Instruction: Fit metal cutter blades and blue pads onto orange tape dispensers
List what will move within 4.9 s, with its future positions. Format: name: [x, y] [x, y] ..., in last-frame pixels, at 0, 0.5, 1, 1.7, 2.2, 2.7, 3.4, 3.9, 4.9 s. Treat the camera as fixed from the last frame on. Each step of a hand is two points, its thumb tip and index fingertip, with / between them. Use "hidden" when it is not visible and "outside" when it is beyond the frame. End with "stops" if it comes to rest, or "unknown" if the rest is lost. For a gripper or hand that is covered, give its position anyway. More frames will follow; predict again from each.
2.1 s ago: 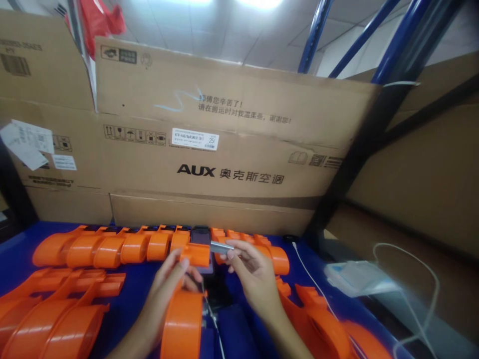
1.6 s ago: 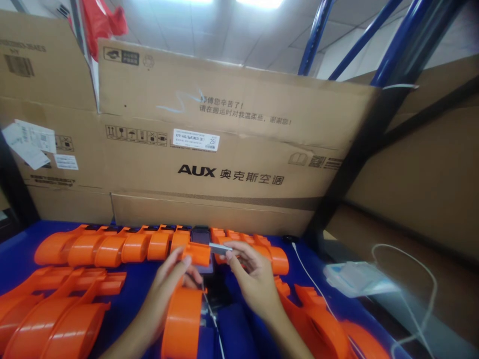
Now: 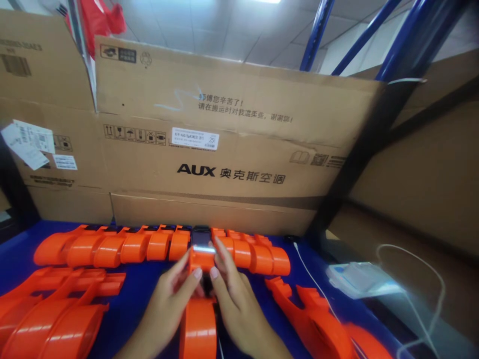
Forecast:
orange tape dispenser: [199, 314] [196, 314] [181, 306] [184, 312] [185, 312] [188, 313] [200, 321] [201, 322] [187, 322]
metal cutter blade: [204, 249] [201, 247] [192, 241] [198, 246] [199, 246] [199, 247] hidden hidden hidden
black plastic blade guard: hidden hidden hidden hidden hidden [214, 288] [204, 262] [203, 262] [193, 258]
left hand: [200, 268]/[200, 253] [197, 264]/[202, 277] [186, 252]/[190, 271] [190, 260]/[190, 271] [190, 259]/[190, 270] [192, 261]/[192, 264] [204, 276]/[200, 260] [203, 275]/[201, 261] [199, 270]/[196, 264]
right hand: [217, 269]/[214, 243] [218, 263]/[211, 247] [228, 295]/[224, 290] [227, 307]/[221, 289] [228, 303]/[217, 290] [231, 283]/[225, 279] [223, 269]/[219, 267] [217, 270]/[213, 263] [241, 294]/[236, 299]

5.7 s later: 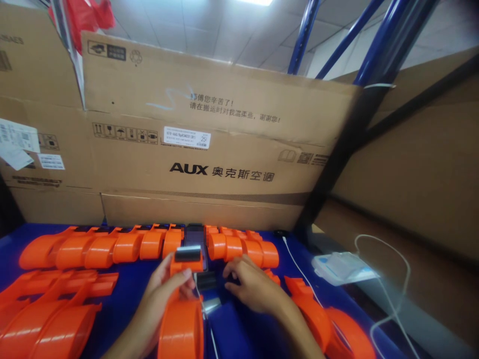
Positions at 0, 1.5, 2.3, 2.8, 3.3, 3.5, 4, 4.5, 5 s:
orange tape dispenser: [182, 315] [186, 316] [187, 313] [188, 314] [188, 314] [188, 316] [189, 322] [189, 326] [199, 317]
black plastic blade guard: [188, 254] [190, 257] [189, 256] [190, 257] [188, 255] [195, 262] [195, 269] [192, 270] hidden
small blue pad: hidden [216, 258] [209, 263] [206, 268] [206, 276] [206, 279] [206, 288] [201, 284] [186, 268]
left hand: [192, 265]/[189, 263] [193, 264]/[191, 261] [193, 263]/[192, 260] [194, 264]/[193, 261] [194, 265]/[193, 261] [199, 271]/[192, 248] [207, 291]/[208, 260] [200, 277]/[207, 265] [184, 268]/[196, 259]
right hand: [231, 285]/[226, 280] [212, 259]/[223, 255] [209, 261]/[211, 261] [205, 269]/[211, 280] [214, 271]/[218, 277] [223, 254]/[215, 246] [209, 266]/[209, 260] [212, 260]/[210, 264] [234, 301]/[240, 304]

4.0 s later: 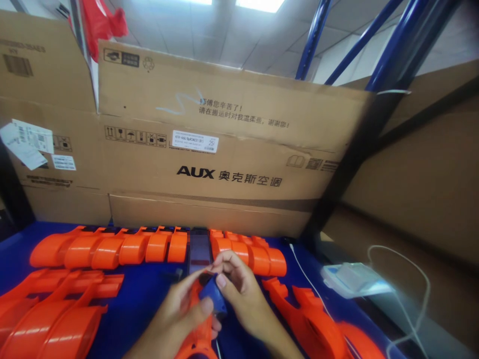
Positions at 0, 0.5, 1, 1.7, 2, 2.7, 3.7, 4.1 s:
orange tape dispenser: [196, 331] [196, 336] [206, 326] [219, 329] [214, 321] [214, 300] [184, 278] [184, 276]
small blue pad: [213, 296] [208, 291] [192, 274] [200, 286] [190, 279] [192, 275] hidden hidden
blue plastic pad: hidden hidden hidden [233, 289] [220, 281] [216, 267] [214, 288] [209, 290]
left hand: [214, 299]/[215, 267] [207, 284]/[214, 271] [190, 274]/[203, 265] [200, 287]/[209, 268] [191, 276]/[203, 262] [196, 276]/[190, 252] [198, 285]/[189, 251] [197, 281]/[188, 262]
right hand: [216, 273]/[216, 267] [220, 266]/[217, 270] [240, 310]/[247, 314] [235, 259]/[236, 278] [226, 266]/[215, 265] [221, 274]/[221, 260] [205, 318]/[211, 262] [204, 310]/[211, 265]

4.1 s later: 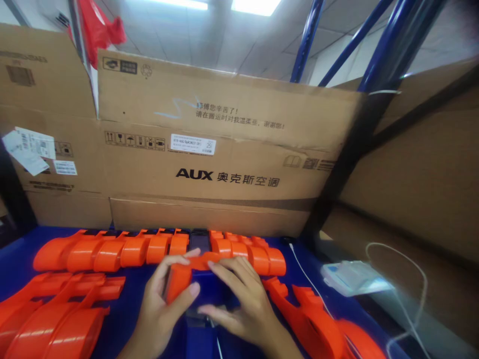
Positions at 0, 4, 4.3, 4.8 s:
orange tape dispenser: [184, 276] hidden [123, 321] [123, 321]
orange tape dispenser: [80, 326] [163, 339] [217, 343] [207, 322]
left hand: [196, 280]/[188, 262] outside/[176, 345] [203, 355]/[223, 314] [208, 262]/[207, 265]
right hand: [204, 309]/[210, 265] [222, 266]/[210, 252] [224, 258]/[215, 259] [228, 253]/[219, 262]

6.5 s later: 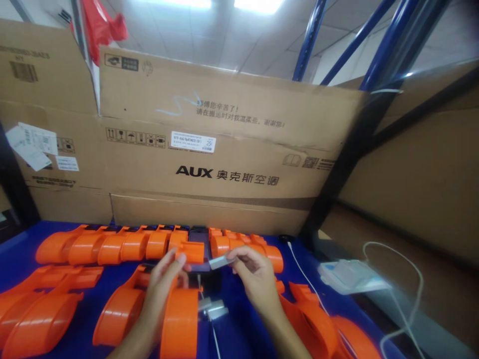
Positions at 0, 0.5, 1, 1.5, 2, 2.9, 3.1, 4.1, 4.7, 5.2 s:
orange tape dispenser: [181, 306] [186, 309] [186, 310] [188, 308] [190, 311] [193, 307] [193, 308] [182, 307] [200, 314] [200, 318]
metal cutter blade: [219, 262] [221, 249] [222, 251] [219, 250] [219, 255] [209, 247] [207, 248] [194, 244] [198, 251] hidden
black plastic blade guard: hidden hidden hidden hidden hidden hidden hidden [218, 292] [215, 257] [207, 262]
left hand: [186, 250]/[186, 258] [192, 257]/[192, 264] [192, 256]/[193, 269] [191, 255]/[193, 272] [194, 259]/[196, 269] [191, 256]/[194, 267] [192, 258]/[196, 264] [187, 252]/[186, 263] [203, 268]/[202, 256] [204, 273]/[204, 258]
right hand: [229, 254]/[229, 257] [229, 250]/[229, 242] [230, 251]/[231, 245] [227, 253]/[227, 247] [227, 253]/[228, 247] [223, 254]/[220, 250] [220, 258]/[218, 252] [218, 292]/[214, 288] [221, 265]/[220, 251] [216, 271]/[210, 260]

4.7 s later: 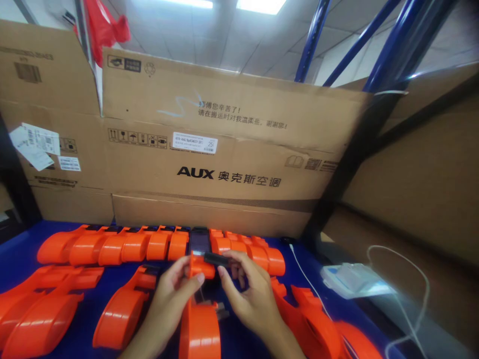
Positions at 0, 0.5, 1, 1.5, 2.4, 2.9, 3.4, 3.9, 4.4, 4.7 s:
orange tape dispenser: [201, 318] [201, 322] [185, 313] [185, 316] [186, 322] [187, 322] [194, 322] stops
black plastic blade guard: [216, 259] [208, 264] [194, 252] [194, 253] [196, 257] stops
left hand: [204, 271]/[203, 258] [204, 276]/[205, 260] [192, 261]/[190, 270] [191, 262]/[190, 270] [195, 265]/[193, 268] [194, 265]/[192, 270] [199, 268]/[198, 268] stops
right hand: [222, 268]/[222, 254] [217, 274]/[211, 263] [236, 265]/[231, 270] [228, 288]/[217, 278] [217, 286]/[225, 282] [218, 296]/[218, 282] [216, 267]/[215, 272] [220, 263]/[217, 256] [225, 265]/[225, 251] [216, 271]/[222, 272]

